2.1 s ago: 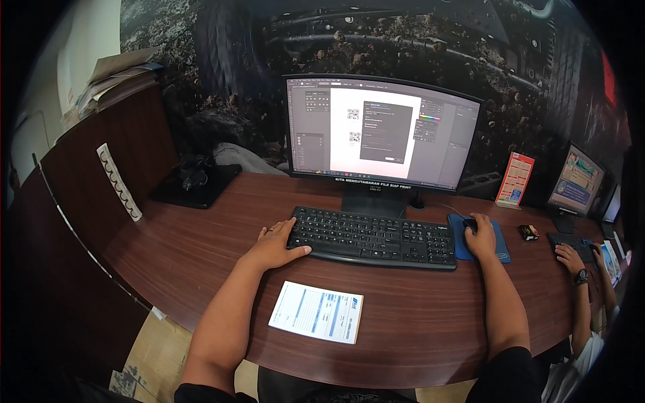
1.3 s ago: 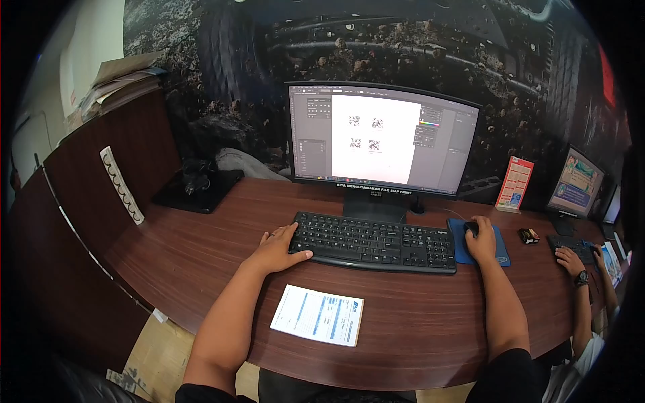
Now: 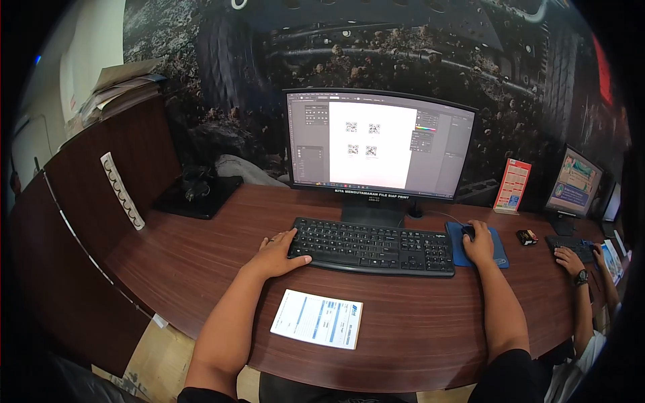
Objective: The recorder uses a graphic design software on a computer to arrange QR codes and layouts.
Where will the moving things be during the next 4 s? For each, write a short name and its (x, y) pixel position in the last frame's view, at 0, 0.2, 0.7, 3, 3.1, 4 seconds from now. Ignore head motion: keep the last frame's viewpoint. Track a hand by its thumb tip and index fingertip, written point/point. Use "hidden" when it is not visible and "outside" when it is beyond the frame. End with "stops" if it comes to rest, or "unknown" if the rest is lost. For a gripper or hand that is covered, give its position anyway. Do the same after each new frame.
left hand: (309, 260)/(290, 231) (305, 255)/(292, 224) (297, 248)/(279, 225) (309, 267)/(290, 226) (308, 269)/(289, 227) unknown
right hand: (466, 237)/(470, 222) (467, 233)/(470, 220) (467, 217)/(474, 205) unknown

